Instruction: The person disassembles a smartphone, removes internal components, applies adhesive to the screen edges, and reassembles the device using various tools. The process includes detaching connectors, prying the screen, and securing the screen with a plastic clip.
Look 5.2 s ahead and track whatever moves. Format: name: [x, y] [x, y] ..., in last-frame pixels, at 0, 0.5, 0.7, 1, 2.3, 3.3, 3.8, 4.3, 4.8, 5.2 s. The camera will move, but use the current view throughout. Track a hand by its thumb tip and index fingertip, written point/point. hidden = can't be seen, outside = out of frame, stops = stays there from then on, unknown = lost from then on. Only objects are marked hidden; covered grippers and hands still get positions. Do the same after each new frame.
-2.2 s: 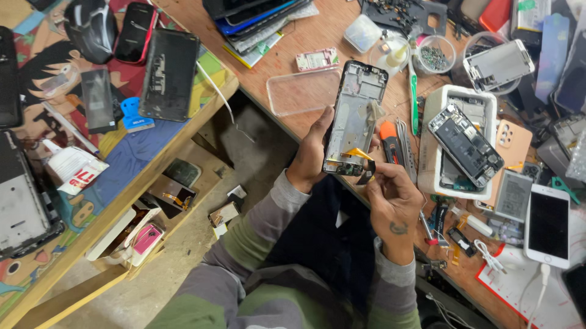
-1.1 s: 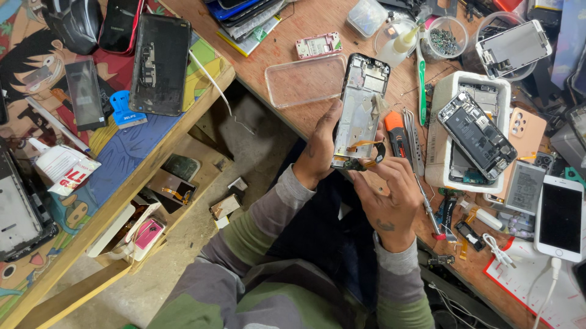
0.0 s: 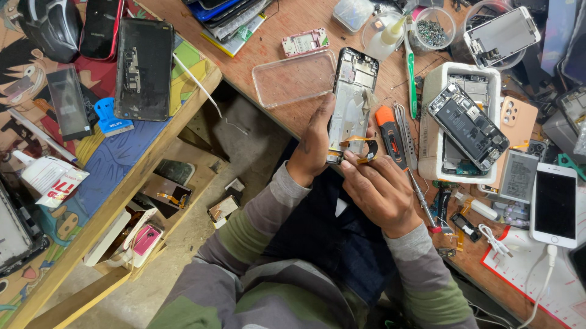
opened smartphone frame with orange flex cable: [352, 107] [353, 108] [351, 107] [355, 107] [340, 123] [348, 122] [349, 121] [353, 120] stops
red-capped precision screwdriver: [424, 205] [424, 205] [424, 205] [424, 205] [423, 190] [402, 195] [375, 172] [380, 170] stops
left hand: [326, 95]/[365, 103] [327, 96]/[364, 101] [325, 95]/[364, 101] [329, 95]/[362, 100] [334, 117]/[331, 90] [334, 183]/[341, 148] [339, 178]/[344, 138] [344, 177]/[346, 157] stops
right hand: [345, 172]/[346, 160] [351, 163]/[362, 160] [348, 175]/[341, 162] [347, 170]/[346, 158] [424, 200]/[434, 191] [387, 190]/[393, 183] [368, 168]/[389, 153] [371, 166]/[394, 151] [377, 164]/[400, 151] [369, 164]/[394, 146]

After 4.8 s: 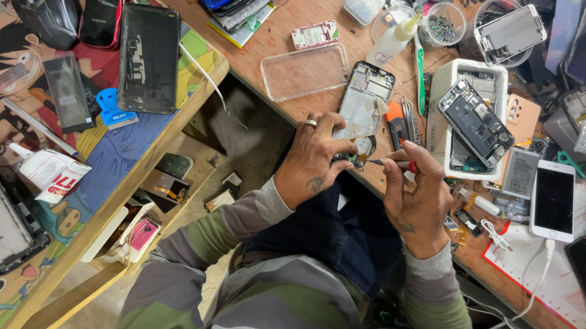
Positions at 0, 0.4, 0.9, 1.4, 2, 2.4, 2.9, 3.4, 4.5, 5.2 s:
red-capped precision screwdriver: [396, 164] [393, 163] [390, 158] [392, 162] [392, 162] [406, 158] [401, 160] [394, 162] [420, 166] [424, 171]
left hand: [353, 170]/[355, 152] [353, 170]/[355, 152] [353, 170]/[356, 152] [353, 167]/[353, 152] [353, 164]/[347, 150] [352, 163]/[349, 149] [356, 166]/[353, 153] [352, 167]/[356, 153] [363, 166]/[366, 161] [359, 158]/[364, 151]
right hand: [386, 159]/[413, 146] [378, 159]/[408, 141] [376, 169]/[405, 137] [383, 156]/[408, 135] [379, 165]/[412, 140] [404, 159]/[436, 135] [396, 162]/[427, 139] [381, 171]/[414, 145] [407, 167]/[447, 146] [405, 170]/[447, 151]

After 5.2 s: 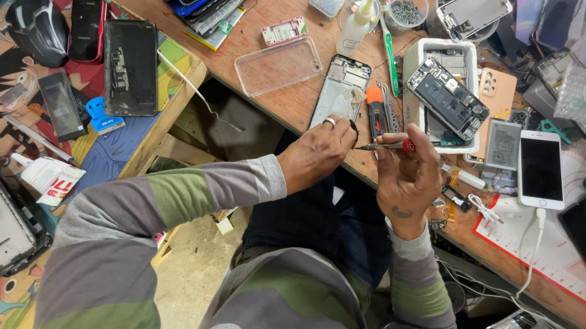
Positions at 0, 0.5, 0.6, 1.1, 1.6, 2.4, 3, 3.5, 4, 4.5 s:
red-capped precision screwdriver: [386, 146] [388, 146] [388, 146] [392, 147] [396, 148] [397, 150] [392, 142] [397, 138] [391, 134] [361, 115]
left hand: [338, 147]/[341, 139] [325, 159]/[340, 149] [335, 155]/[341, 150] [333, 152]/[342, 139] [330, 139]/[346, 128] [299, 154]/[296, 143] [315, 142]/[310, 138] unknown
right hand: [378, 150]/[411, 126] [380, 148]/[413, 126] [380, 149]/[412, 127] [383, 149]/[418, 127] [390, 151]/[432, 127] [395, 150]/[434, 133] [387, 144]/[420, 115] [384, 141]/[417, 111] [382, 132]/[412, 102] [360, 124]/[370, 98]

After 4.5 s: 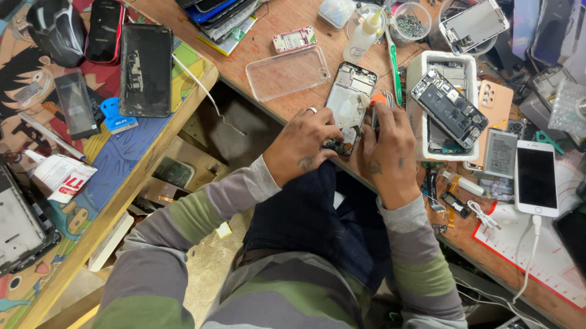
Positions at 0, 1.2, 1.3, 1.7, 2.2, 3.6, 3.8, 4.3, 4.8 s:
metal tweezers: [389, 99] [389, 99] [389, 99] [389, 99] [394, 112] [390, 143] [350, 160] [349, 146] [348, 142]
left hand: [336, 158]/[340, 140] [335, 135]/[338, 133] stops
right hand: [368, 127]/[378, 102] [351, 153]/[354, 138] [350, 153]/[353, 138] [358, 153]/[360, 137] [391, 147]/[395, 130] [406, 168]/[407, 152] [375, 187]/[367, 165] [375, 171]/[367, 152] [372, 165]/[362, 145]

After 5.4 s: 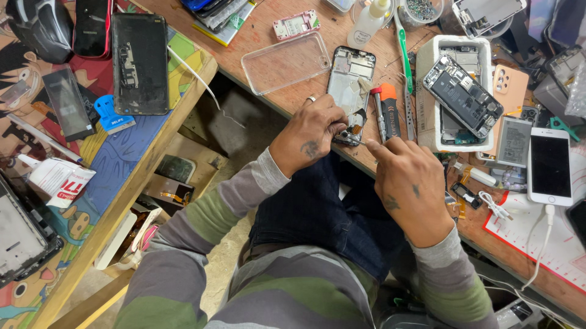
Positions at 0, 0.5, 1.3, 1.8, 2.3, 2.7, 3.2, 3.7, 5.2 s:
metal tweezers: [355, 140] [356, 142] [359, 142] [362, 148] [379, 123] [380, 130] stops
clear squeeze bottle with yellow nozzle: [368, 24] [368, 24] [368, 24] [368, 24] [368, 24] [385, 6] [411, 150] [413, 139] [420, 87]
right hand: [381, 162]/[369, 141] [379, 162]/[368, 142] [381, 163]/[369, 143] [385, 167]/[375, 147] [394, 118]/[400, 96] [364, 20]/[387, 6] [402, 162]/[410, 132] [406, 154]/[411, 126] [405, 93]/[436, 67]

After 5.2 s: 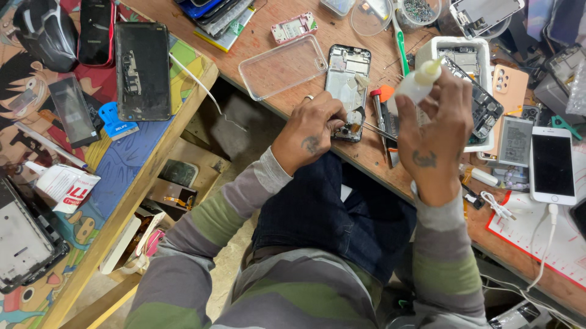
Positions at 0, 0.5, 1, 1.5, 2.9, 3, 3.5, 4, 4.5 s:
metal tweezers: [380, 133] [380, 133] [370, 128] [360, 138] [358, 133] stops
clear squeeze bottle with yellow nozzle: [415, 87] [392, 61] stops
opened black iPhone with exposed battery: [478, 105] [471, 104] [464, 103] stops
left hand: [340, 122]/[341, 120] [338, 123]/[343, 115] [339, 122]/[342, 117] [339, 121]/[340, 117] [334, 123]/[338, 118] [335, 123]/[339, 118] [336, 123]/[338, 117] [339, 130]/[339, 117] [345, 135]/[338, 117]
right hand: [400, 93]/[429, 67] [386, 80]/[413, 52] [376, 135]/[379, 130] [371, 148]/[365, 141] [374, 146]/[365, 136] [373, 144]/[365, 135] [369, 144]/[363, 134] [374, 144]/[365, 133] [373, 141]/[365, 131]

